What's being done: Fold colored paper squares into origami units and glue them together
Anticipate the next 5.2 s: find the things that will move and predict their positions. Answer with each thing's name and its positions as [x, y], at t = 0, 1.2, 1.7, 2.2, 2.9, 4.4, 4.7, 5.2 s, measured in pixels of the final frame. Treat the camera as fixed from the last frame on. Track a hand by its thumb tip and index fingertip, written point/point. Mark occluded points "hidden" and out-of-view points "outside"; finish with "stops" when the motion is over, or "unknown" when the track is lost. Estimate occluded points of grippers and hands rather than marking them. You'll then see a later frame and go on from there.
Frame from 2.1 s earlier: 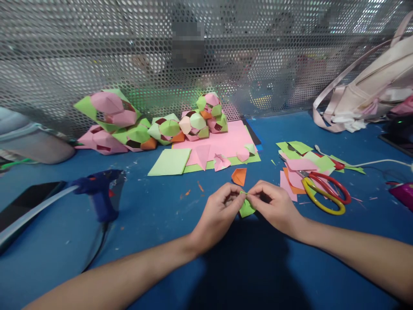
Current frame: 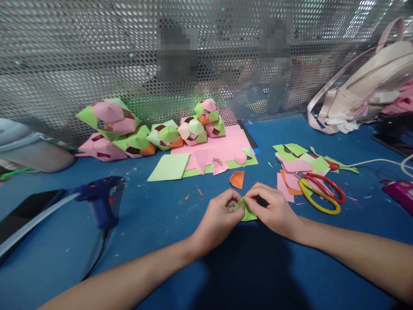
green folded paper origami unit: [247, 211] [240, 203] [239, 204] [247, 194] [251, 183] [253, 179] stops
orange folded paper origami unit: [237, 180] [237, 180] [237, 180] [237, 180] [233, 181] [235, 183] [232, 182] [225, 179]
left hand: [245, 205]/[242, 207] [240, 201]/[236, 202] [239, 201]/[236, 201] [231, 180]/[232, 174] [229, 181]/[233, 173] [232, 182]/[231, 175] [228, 182]/[231, 176] [222, 183]/[225, 171]
right hand: [250, 200]/[248, 206] [248, 202]/[251, 204] [248, 200]/[249, 204] [254, 186]/[254, 189] [257, 177]/[257, 181] [258, 175]/[258, 175] [257, 176]/[255, 174] [260, 174]/[256, 172]

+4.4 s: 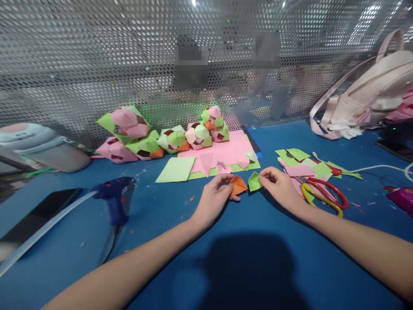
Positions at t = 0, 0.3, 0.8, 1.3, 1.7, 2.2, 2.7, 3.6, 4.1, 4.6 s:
green folded paper origami unit: [255, 182] [253, 182] [253, 181] [253, 180] [254, 181] [242, 183] [233, 184] [232, 188] [235, 192] [239, 196]
orange folded paper origami unit: [238, 185] [235, 185] [228, 181] [248, 199] [259, 211] [258, 204] [251, 183] [246, 180] [238, 183] [239, 187]
left hand: [235, 184]/[234, 178] [231, 185]/[235, 178] [225, 185]/[228, 174] [243, 199]/[249, 187] [248, 174]/[247, 175] [237, 184]/[236, 180] [230, 189]/[229, 177] [232, 185]/[230, 182] [235, 188]/[231, 182] [237, 192]/[238, 191]
right hand: [260, 178]/[260, 179] [259, 179]/[257, 178] [262, 177]/[258, 176] [257, 193]/[256, 197] [267, 204]/[269, 210] [265, 200]/[264, 204] [256, 181]/[256, 184] [252, 177]/[255, 179] [243, 187]/[245, 188] [242, 192]/[241, 190]

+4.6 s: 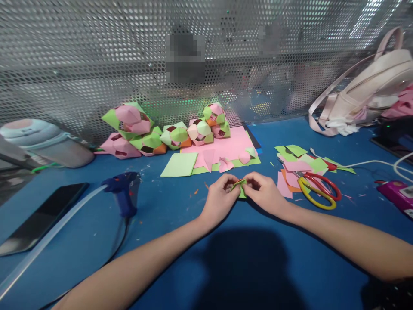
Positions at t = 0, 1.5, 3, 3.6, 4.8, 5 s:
green folded paper origami unit: [241, 189] [243, 194] [241, 197] [242, 199] [244, 198] [244, 196]
orange folded paper origami unit: [241, 181] [244, 186] hidden [245, 191] stops
left hand: [240, 185]/[240, 184] [243, 193]/[244, 190] [242, 194]/[246, 191] [242, 196]/[245, 194] [242, 194]/[242, 194] [243, 194]/[242, 192]
right hand: [244, 185]/[243, 184] [249, 192]/[249, 192] [250, 192]/[251, 195] stops

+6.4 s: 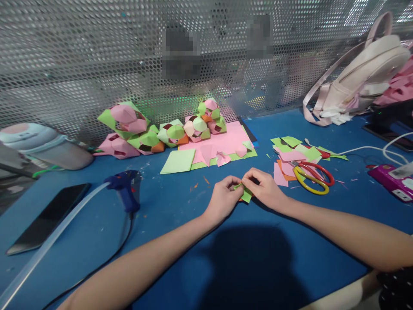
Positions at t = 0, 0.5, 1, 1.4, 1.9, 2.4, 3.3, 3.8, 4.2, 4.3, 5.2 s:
green folded paper origami unit: [245, 194] [242, 184] [238, 182] [238, 183] [238, 185] [240, 185] [238, 219] outside outside outside outside
orange folded paper origami unit: [242, 186] [239, 194] [238, 192] [236, 191] [242, 188] [248, 185] [247, 221] outside outside outside outside
blue hot glue gun with glue stick: [126, 185] [126, 185] [126, 185] [126, 185] [126, 185] [126, 185] [126, 185] [126, 185] [126, 185] [126, 185] [162, 177]
left hand: [246, 186]/[244, 186] [241, 182]/[238, 181] [240, 183]/[236, 179] [240, 181]/[237, 178] [240, 183]/[238, 181] [240, 183]/[238, 181] [242, 212]/[237, 212] [229, 309]/[229, 305] outside outside outside
right hand: [246, 179]/[246, 184] [246, 181]/[248, 185] [244, 183]/[250, 189] [244, 182]/[248, 189] [245, 182]/[245, 183] [255, 171]/[255, 160] [352, 194]/[357, 171] unknown

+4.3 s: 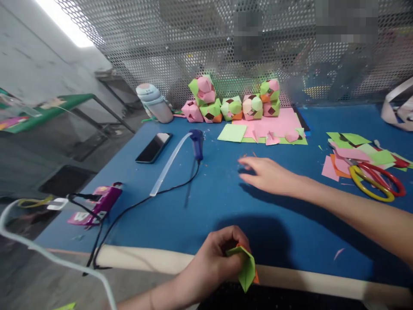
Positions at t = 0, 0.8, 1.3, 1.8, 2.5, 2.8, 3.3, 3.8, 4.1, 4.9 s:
green folded paper origami unit: [245, 266] [232, 233] [271, 157] [276, 161] [284, 168] [274, 161] [275, 164] stops
orange folded paper origami unit: [256, 276] [243, 238] [278, 159] [282, 163] [291, 171] [279, 164] [277, 157] stops
blue hot glue gun with glue stick: [197, 140] [227, 138] [322, 159] [307, 156] [308, 157] [304, 168] [298, 171] stops
left hand: [249, 260]/[246, 256] [235, 224]/[233, 223] [271, 158]/[271, 155] [273, 162]/[275, 159] [285, 162]/[283, 164] [273, 157]/[273, 158] [275, 158]/[276, 161] stops
right hand: [242, 178]/[237, 165] [220, 144]/[219, 149] [313, 166]/[309, 170] [293, 162]/[296, 162] [298, 161]/[297, 162] [297, 172]/[301, 171] [296, 178]/[299, 177] stops

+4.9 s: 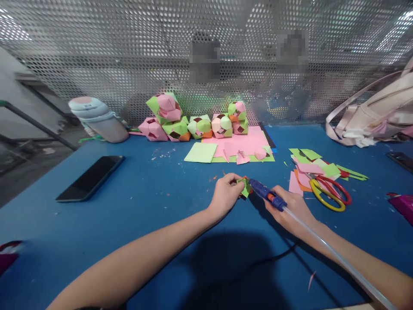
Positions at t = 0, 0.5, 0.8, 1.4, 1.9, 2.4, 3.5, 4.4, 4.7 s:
green folded paper origami unit: [245, 188] [245, 188] [245, 188] [243, 184] [250, 195] [240, 182] [242, 184] [258, 209] [258, 209]
orange folded paper origami unit: [247, 181] [248, 181] [247, 181] [249, 188] [258, 199] [246, 186] [249, 187] [258, 197] [257, 196]
blue hot glue gun with glue stick: [268, 195] [268, 193] [268, 193] [276, 184] [270, 177] [271, 186] [269, 178] stops
left hand: [244, 183]/[245, 185] [244, 184]/[245, 185] [244, 184]/[245, 185] [241, 182]/[242, 182] [251, 190]/[248, 192] [239, 181]/[239, 181] [240, 180]/[240, 181] [261, 202]/[258, 204] [258, 200]/[256, 198]
right hand: [268, 202]/[270, 201] [268, 201]/[270, 199] [268, 201]/[271, 200] [270, 190]/[273, 191] [266, 183]/[267, 179] [267, 193]/[267, 189] [266, 184]/[267, 186] [263, 205]/[263, 199] [260, 200]/[261, 201]

